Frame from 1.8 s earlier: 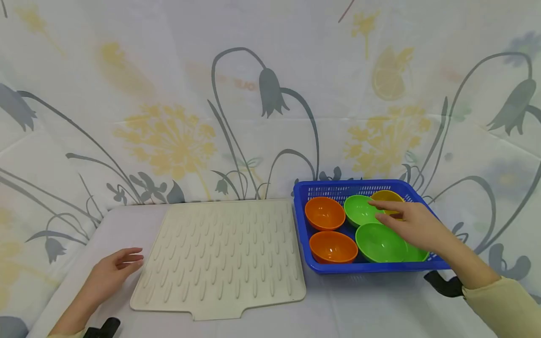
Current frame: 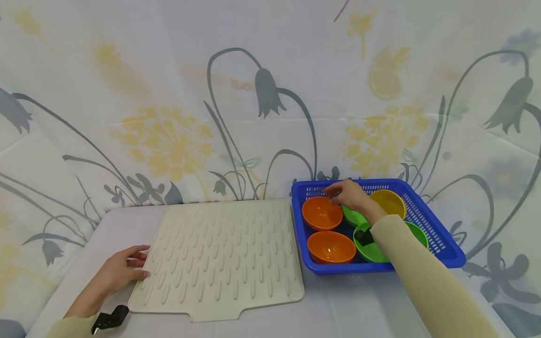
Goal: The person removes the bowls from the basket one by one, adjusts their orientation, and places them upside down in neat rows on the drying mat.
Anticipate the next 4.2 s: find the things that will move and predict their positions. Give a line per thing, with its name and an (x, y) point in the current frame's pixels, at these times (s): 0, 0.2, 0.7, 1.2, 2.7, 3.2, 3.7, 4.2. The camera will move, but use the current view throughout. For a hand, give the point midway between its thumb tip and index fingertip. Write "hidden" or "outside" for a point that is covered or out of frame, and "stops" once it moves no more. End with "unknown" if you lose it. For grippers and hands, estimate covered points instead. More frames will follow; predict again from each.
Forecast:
orange plastic bowl: (322, 213) (321, 213) (323, 217) (324, 218) (320, 220) (313, 232) (308, 252) (292, 260)
left hand: (153, 258) (153, 259) (153, 260) (153, 259) (155, 259) (154, 258) (156, 259) (178, 259)
right hand: (329, 197) (328, 196) (328, 200) (329, 201) (331, 203) (326, 215) (321, 232) (307, 238)

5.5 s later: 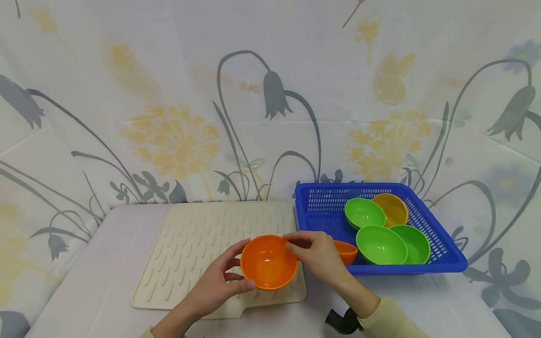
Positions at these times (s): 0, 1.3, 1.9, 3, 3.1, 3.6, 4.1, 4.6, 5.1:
orange plastic bowl: (269, 262) (262, 257) (260, 256) (256, 262) (255, 262) (246, 254) (233, 246) (211, 226) (197, 220)
left hand: (257, 257) (250, 256) (251, 264) (247, 257) (247, 256) (241, 253) (231, 244) (207, 225) (191, 220)
right hand: (286, 242) (283, 245) (279, 243) (270, 247) (270, 246) (264, 246) (250, 240) (228, 224) (215, 223)

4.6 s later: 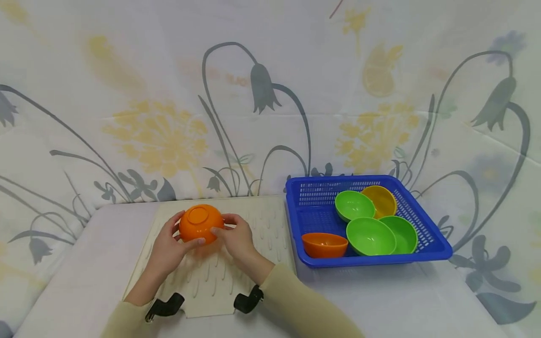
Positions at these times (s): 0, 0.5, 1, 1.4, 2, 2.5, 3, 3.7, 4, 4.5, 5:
orange plastic bowl: (201, 224) (186, 219) (181, 216) stops
left hand: (197, 223) (181, 218) (178, 215) stops
right hand: (218, 222) (205, 221) (199, 221) (196, 224) (196, 225) (206, 213) (212, 197) (286, 189) (311, 195) (312, 224) (315, 228)

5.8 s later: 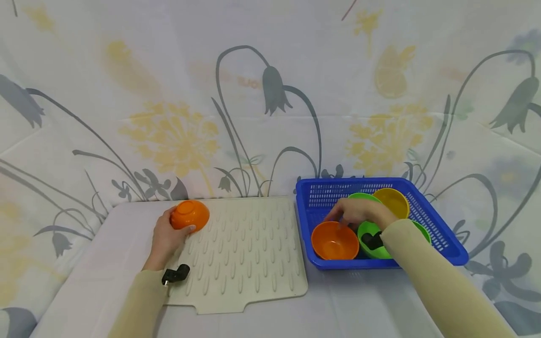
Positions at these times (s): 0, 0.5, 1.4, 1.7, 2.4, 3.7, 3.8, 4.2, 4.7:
orange plastic bowl: (335, 241) (335, 235) (324, 217) (325, 213) (303, 216) (273, 232) (271, 232) stops
right hand: (333, 225) (335, 218) (333, 202) (332, 198) (317, 201) (289, 214) (289, 214) (287, 215) (288, 219)

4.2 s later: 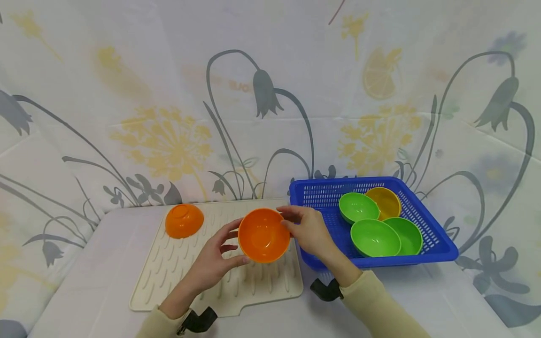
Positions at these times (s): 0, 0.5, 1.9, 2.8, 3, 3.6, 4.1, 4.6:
orange plastic bowl: (264, 236) (261, 236) (258, 241) (244, 235) (238, 230) (231, 220) stops
left hand: (251, 236) (248, 237) (251, 249) (243, 242) (238, 235) (232, 222) (231, 217) (228, 212)
right hand: (281, 216) (282, 221) (268, 230) (257, 228) (251, 224) (242, 214) stops

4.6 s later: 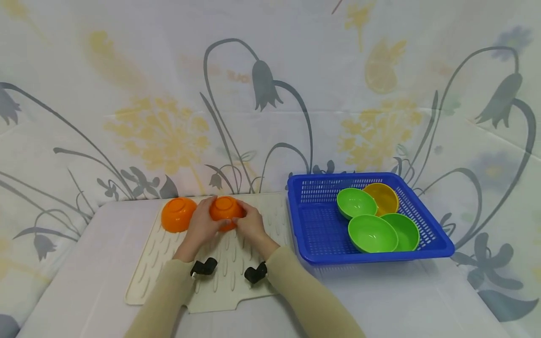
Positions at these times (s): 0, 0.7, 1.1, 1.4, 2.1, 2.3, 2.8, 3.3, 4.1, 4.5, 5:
green plastic bowl: (373, 234) (373, 234) (373, 234) (373, 234) (373, 234) (373, 234) (373, 234) (373, 233) (365, 223) (357, 216) (340, 214)
right hand: (238, 208) (238, 203) (241, 178) (259, 164) (334, 173) (347, 189) (362, 213) (364, 216) (365, 204) (359, 197) (348, 198)

